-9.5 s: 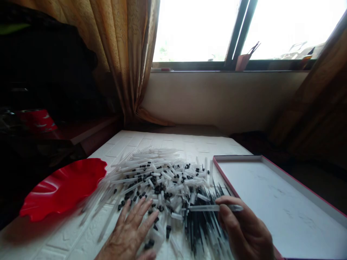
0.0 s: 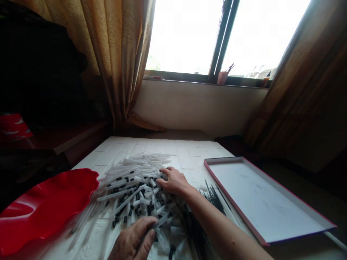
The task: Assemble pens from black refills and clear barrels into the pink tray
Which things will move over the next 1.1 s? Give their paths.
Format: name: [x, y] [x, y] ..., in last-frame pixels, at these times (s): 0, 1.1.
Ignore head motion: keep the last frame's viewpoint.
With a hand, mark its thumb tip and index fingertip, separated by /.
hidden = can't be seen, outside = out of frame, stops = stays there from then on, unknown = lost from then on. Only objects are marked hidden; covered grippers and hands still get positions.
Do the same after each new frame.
clear pen with black refill: [158, 224] [168, 221]
left hand: [152, 234]/[159, 223] [155, 230]/[152, 206]
right hand: [157, 180]/[158, 171] [193, 222]/[187, 222]

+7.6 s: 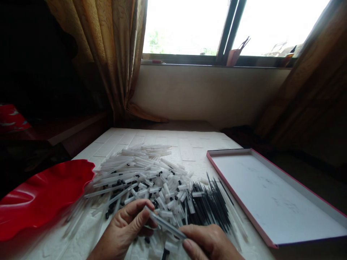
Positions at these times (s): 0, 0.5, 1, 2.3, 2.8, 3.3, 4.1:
clear pen with black refill: [165, 225] [163, 226] [165, 220] hidden [219, 166] hidden hidden

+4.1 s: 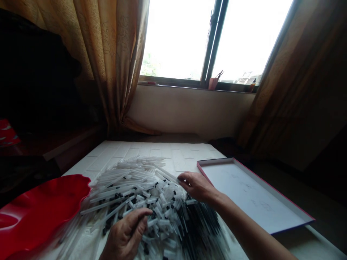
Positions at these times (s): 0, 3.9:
left hand: [146, 220]/[151, 214] [161, 233]/[166, 240]
right hand: [180, 182]/[178, 185] [187, 217]/[174, 207]

